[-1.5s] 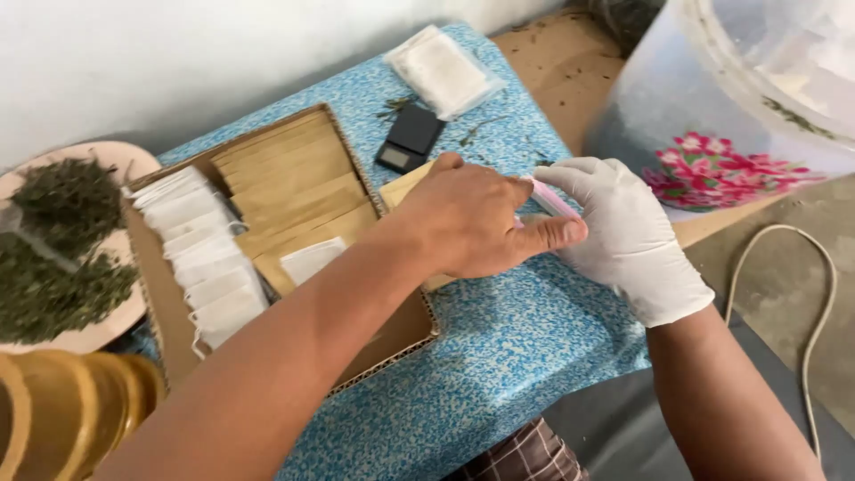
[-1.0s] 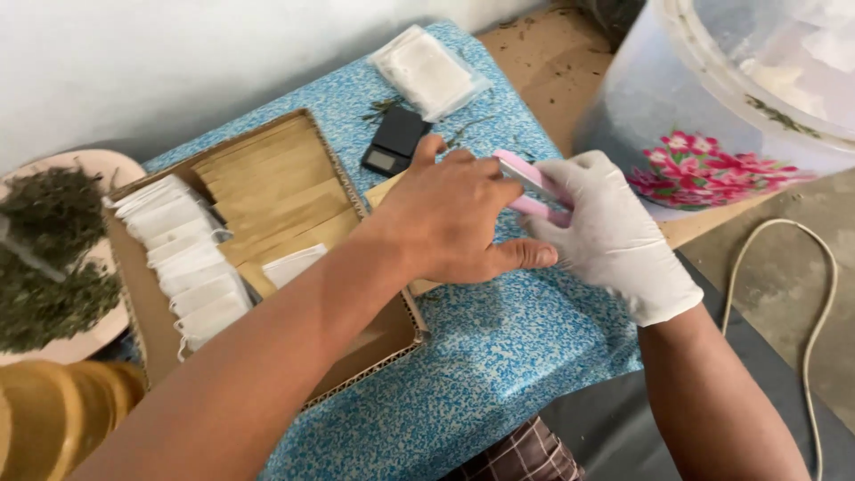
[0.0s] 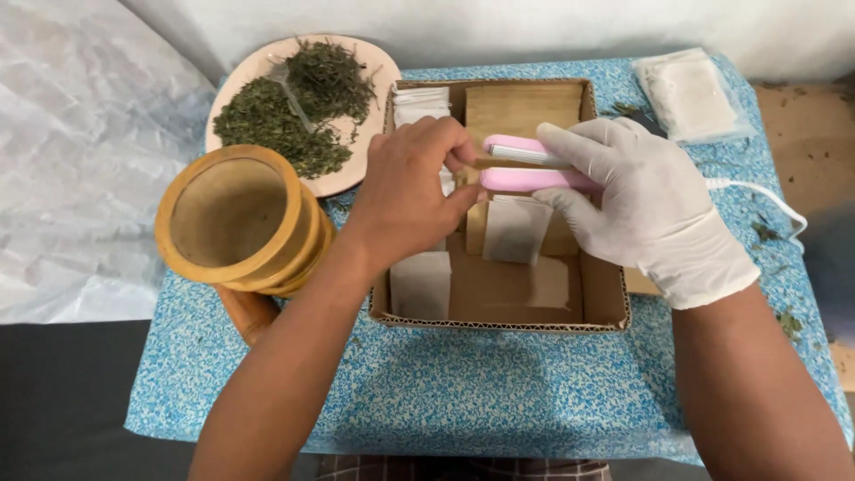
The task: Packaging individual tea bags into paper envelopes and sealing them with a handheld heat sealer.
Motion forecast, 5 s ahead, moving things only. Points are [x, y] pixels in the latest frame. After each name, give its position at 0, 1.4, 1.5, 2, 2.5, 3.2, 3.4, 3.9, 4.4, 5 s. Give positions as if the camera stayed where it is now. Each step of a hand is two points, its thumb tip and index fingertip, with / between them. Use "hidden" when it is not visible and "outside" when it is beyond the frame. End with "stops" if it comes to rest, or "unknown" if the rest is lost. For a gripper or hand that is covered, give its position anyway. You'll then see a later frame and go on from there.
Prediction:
pink handheld heat sealer: [545, 166] [553, 149] [554, 149] [558, 149] [548, 161] [544, 165] [544, 164] [541, 167] [537, 168] [533, 171]
white filled tea bag: [516, 230] [516, 230] [512, 238] [510, 200] [504, 190] [511, 200] stops
left hand: [480, 187]/[466, 169] [496, 221]/[485, 202] [497, 211]/[484, 209] [474, 178]/[481, 163] [474, 159]/[453, 146] [505, 186]/[506, 181] [510, 181]/[486, 191] [504, 189]/[477, 193] [503, 192]/[479, 196] [513, 199]/[492, 161]
right hand: [545, 190]/[543, 133] [550, 174]/[554, 116] [548, 174]/[554, 116] [559, 174]/[563, 112] [556, 182]/[552, 130] [552, 184]/[547, 131] [549, 181]/[546, 130] [551, 180]/[542, 137] [550, 182]/[540, 138] [540, 185]/[536, 138]

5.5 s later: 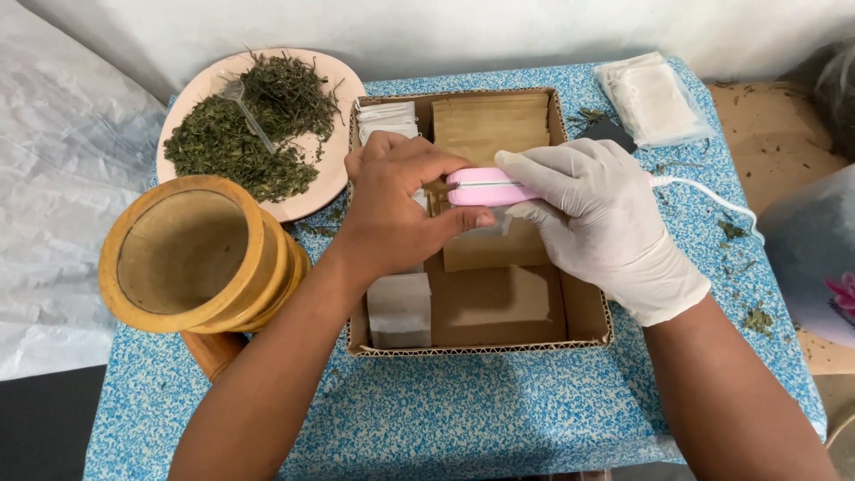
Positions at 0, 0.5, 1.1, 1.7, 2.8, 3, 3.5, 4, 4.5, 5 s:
pink handheld heat sealer: [502, 187] [500, 175] [498, 177] [496, 177] [481, 153] [484, 154] [476, 164] [478, 164] [481, 174] [477, 175]
white filled tea bag: [489, 223] [477, 214] [478, 217] [477, 220] [460, 197] [464, 199] [459, 207] [457, 209] [457, 218] [455, 219]
left hand: [493, 220]/[482, 178] [482, 199]/[466, 177] [483, 197]/[468, 163] [480, 196]/[466, 162] [466, 175]/[448, 144] [465, 180]/[453, 137] [458, 186]/[442, 160] [459, 187]/[443, 157] [459, 194]/[445, 164] [454, 195]/[440, 162]
right hand: [513, 198]/[503, 160] [508, 190]/[515, 144] [501, 192]/[514, 157] [501, 193]/[509, 153] [485, 163]/[495, 133] [487, 166]/[502, 133] [482, 169]/[497, 138] [481, 175]/[504, 155] [486, 187]/[505, 158] [491, 193]/[497, 149]

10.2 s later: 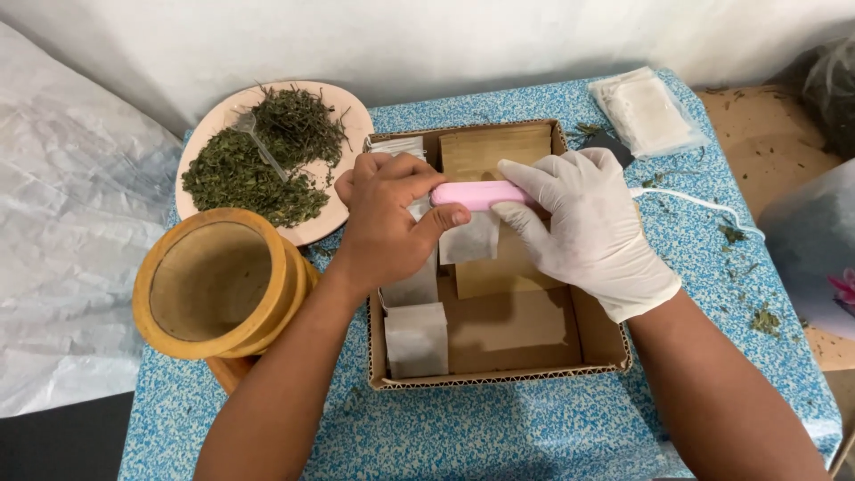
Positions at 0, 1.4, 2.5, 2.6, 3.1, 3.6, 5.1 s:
left hand: [473, 207]/[455, 197] [462, 215]/[439, 158] [463, 224]/[448, 178] [461, 222]/[448, 177] [473, 219]/[460, 185] [466, 208]/[451, 220] [467, 211]/[439, 225]
right hand: [499, 208]/[498, 172] [501, 215]/[501, 173] [498, 210]/[509, 172] [497, 208]/[509, 173] [498, 206]/[511, 175] [503, 204]/[511, 188] [500, 208]/[515, 197]

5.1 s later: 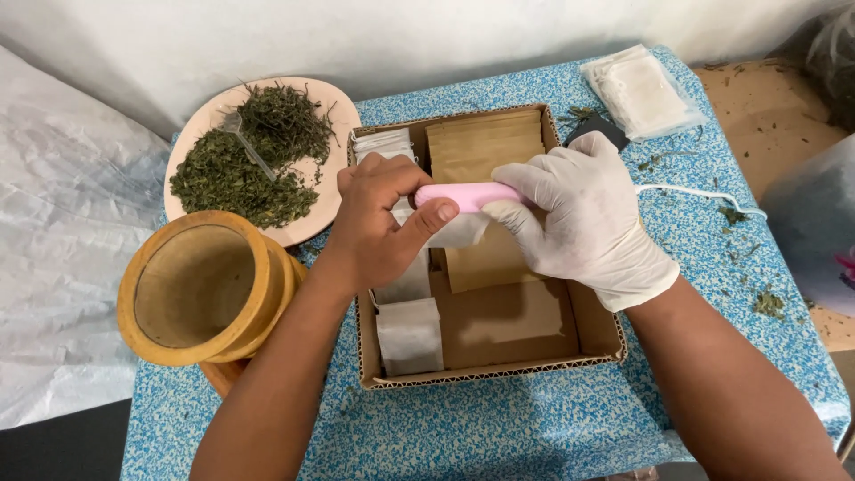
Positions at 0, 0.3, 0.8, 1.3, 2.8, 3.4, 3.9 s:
pink handheld heat sealer: [476, 196] [474, 200] [476, 199] [475, 198] [474, 199] [507, 207] [514, 191]
white filled tea bag: [461, 228] [461, 231] [462, 231] [460, 232] [461, 232] [487, 242] [492, 292]
left hand: [451, 203]/[425, 218] [450, 206]/[433, 219] [450, 206]/[433, 218] [448, 205]/[431, 220] [451, 204]/[437, 213] [478, 227]/[447, 239] [477, 221]/[468, 154]
right hand: [486, 199]/[502, 186] [486, 197]/[505, 196] [488, 196]/[502, 188] [487, 195]/[506, 194] [487, 200]/[499, 183] [536, 215]/[517, 195] [532, 213]/[520, 158]

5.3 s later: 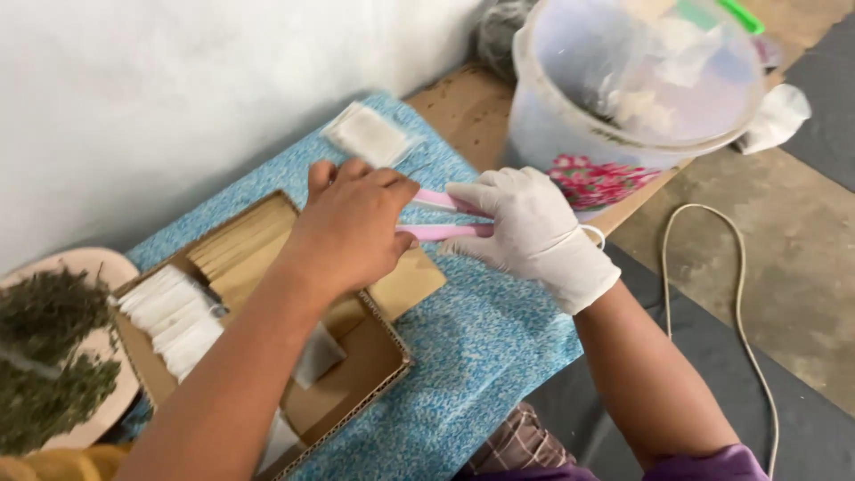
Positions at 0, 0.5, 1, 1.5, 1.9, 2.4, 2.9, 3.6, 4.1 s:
pink handheld heat sealer: [452, 218] [488, 201] [483, 216] [478, 225] [462, 222] [470, 226] [470, 227] [466, 230] [464, 239]
left hand: [408, 238]/[410, 195] [443, 219]/[445, 187] [447, 233]/[449, 205] [442, 236]/[444, 212] [430, 239]/[429, 212] [435, 241]/[425, 228] [427, 236]/[423, 251] [410, 234]/[402, 232] [344, 247]/[337, 233]
right hand: [446, 251]/[446, 193] [476, 233]/[483, 181] [472, 248]/[483, 201] [460, 253]/[478, 208] [456, 243]/[475, 204] [459, 248]/[468, 210] [459, 249]/[468, 211] [434, 246]/[449, 215] [400, 264]/[393, 230]

